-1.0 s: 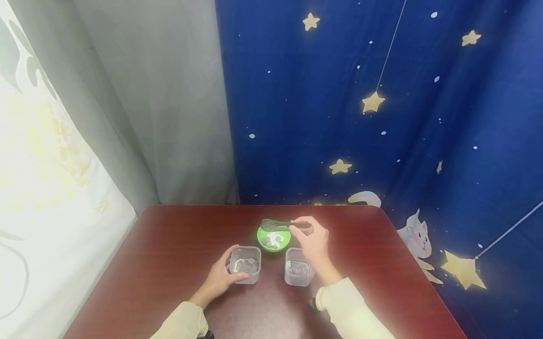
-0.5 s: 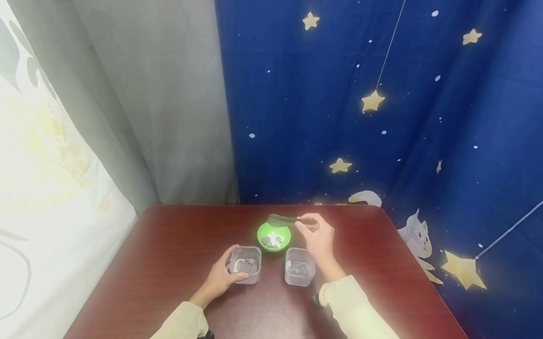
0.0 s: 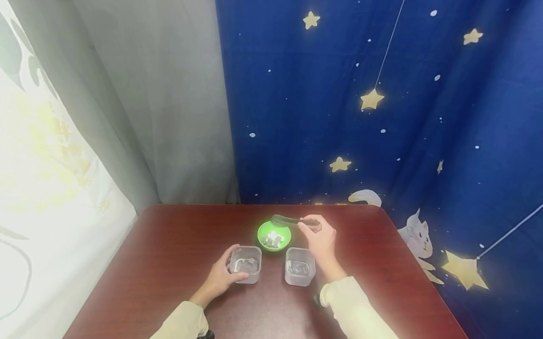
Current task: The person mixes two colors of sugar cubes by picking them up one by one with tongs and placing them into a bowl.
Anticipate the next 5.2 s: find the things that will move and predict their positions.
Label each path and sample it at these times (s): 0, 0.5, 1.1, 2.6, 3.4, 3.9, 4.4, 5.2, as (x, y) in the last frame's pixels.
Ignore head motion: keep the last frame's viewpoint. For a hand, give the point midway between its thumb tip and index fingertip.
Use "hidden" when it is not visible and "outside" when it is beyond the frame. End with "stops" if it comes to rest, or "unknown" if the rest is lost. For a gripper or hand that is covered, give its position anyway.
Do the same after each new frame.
dark translucent tongs: (294, 221) (289, 228) (271, 240) (259, 253) (259, 253) (263, 245) (272, 227) (280, 213)
brown sugar cube: (251, 265) (251, 265) (251, 265) (249, 264) (248, 263) (244, 252) (253, 233) (261, 217)
right hand: (296, 222) (290, 227) (274, 238) (256, 254) (257, 254) (262, 243) (273, 226) (282, 211)

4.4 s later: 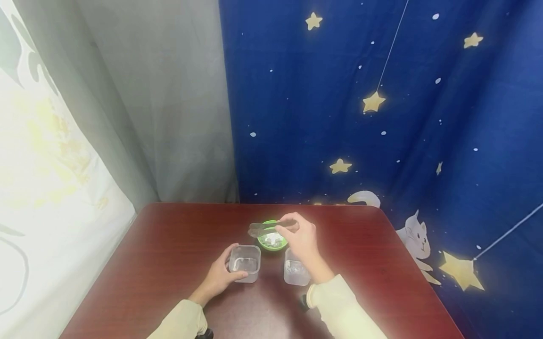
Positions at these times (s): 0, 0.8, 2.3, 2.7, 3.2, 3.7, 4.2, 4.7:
dark translucent tongs: (272, 227) (281, 213) (293, 220) (302, 225) (317, 234) (321, 240) (322, 243) (323, 244)
brown sugar cube: (253, 233) (261, 216) hidden hidden hidden hidden hidden hidden
right hand: (273, 226) (282, 211) (295, 220) (303, 225) (318, 232) (322, 239) (325, 244) (327, 247)

